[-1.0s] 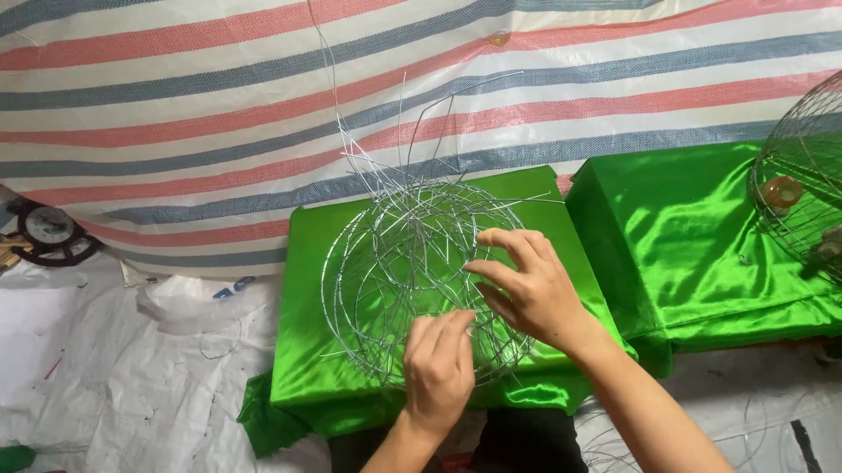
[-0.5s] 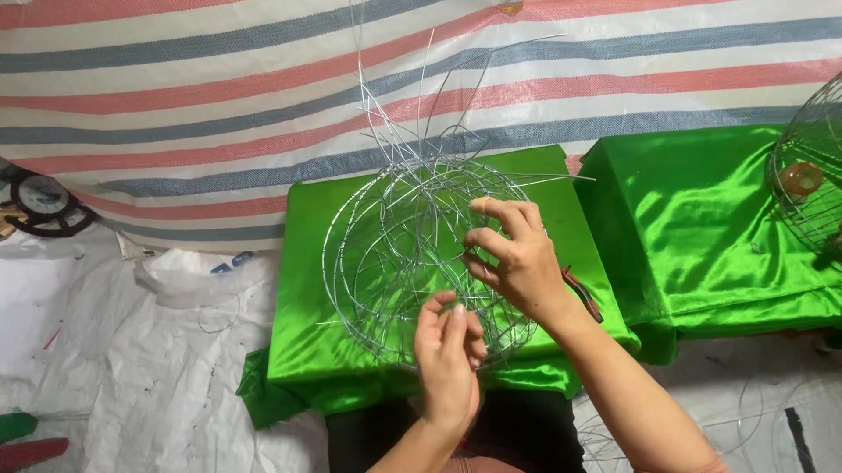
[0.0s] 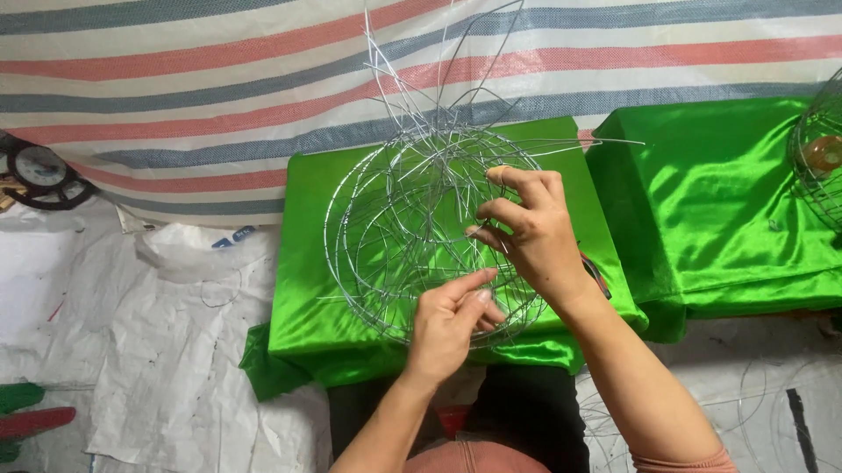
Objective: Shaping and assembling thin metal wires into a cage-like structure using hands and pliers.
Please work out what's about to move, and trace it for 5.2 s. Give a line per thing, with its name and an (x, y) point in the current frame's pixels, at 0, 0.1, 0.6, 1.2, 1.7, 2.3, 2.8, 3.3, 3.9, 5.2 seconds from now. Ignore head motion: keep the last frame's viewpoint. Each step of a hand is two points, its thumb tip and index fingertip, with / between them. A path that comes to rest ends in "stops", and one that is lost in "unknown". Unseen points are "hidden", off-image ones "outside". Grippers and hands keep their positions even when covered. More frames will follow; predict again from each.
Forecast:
round silver wire cage frame: (432, 236) (430, 237) (430, 240) (435, 242) (430, 249) (435, 256) (430, 263) (413, 259) (422, 257) (437, 241)
left hand: (487, 293)/(497, 269) (498, 312)/(511, 292) (460, 274)/(467, 258) (498, 356)/(508, 348) (507, 303)/(490, 317) (484, 310)/(489, 312) (436, 285)/(433, 278) (445, 323)/(446, 294) (484, 321)/(463, 288) (481, 306)/(468, 293)
right hand: (471, 223)/(484, 215) (471, 225)/(482, 219) (463, 221)/(475, 221) (473, 228)/(484, 215) (465, 226)/(474, 220) (456, 236)/(468, 226) (445, 250)/(451, 222) (440, 328)/(452, 305) (462, 324)/(457, 303) (479, 338)/(476, 322)

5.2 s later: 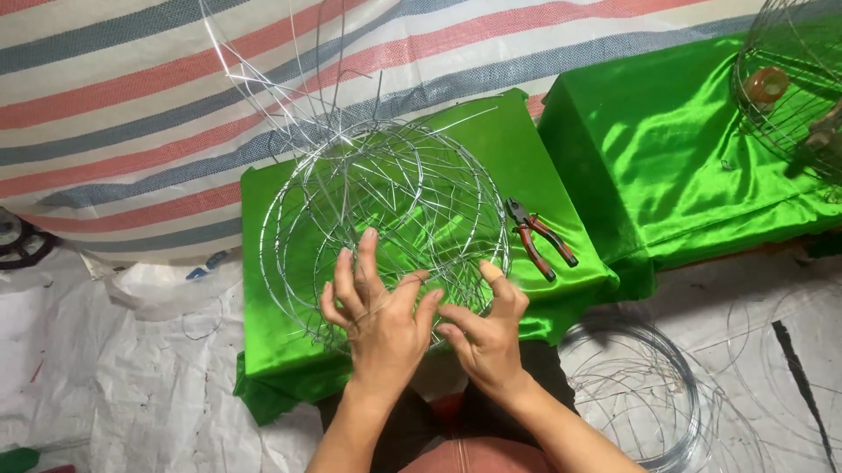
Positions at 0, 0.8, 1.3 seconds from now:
round silver wire cage frame: (384, 236) (365, 234) (373, 205)
left hand: (439, 295)/(424, 284) (424, 270)/(401, 266) (399, 304)/(417, 264)
right hand: (440, 327)/(438, 311) (399, 300)/(395, 252) (395, 281)/(398, 257)

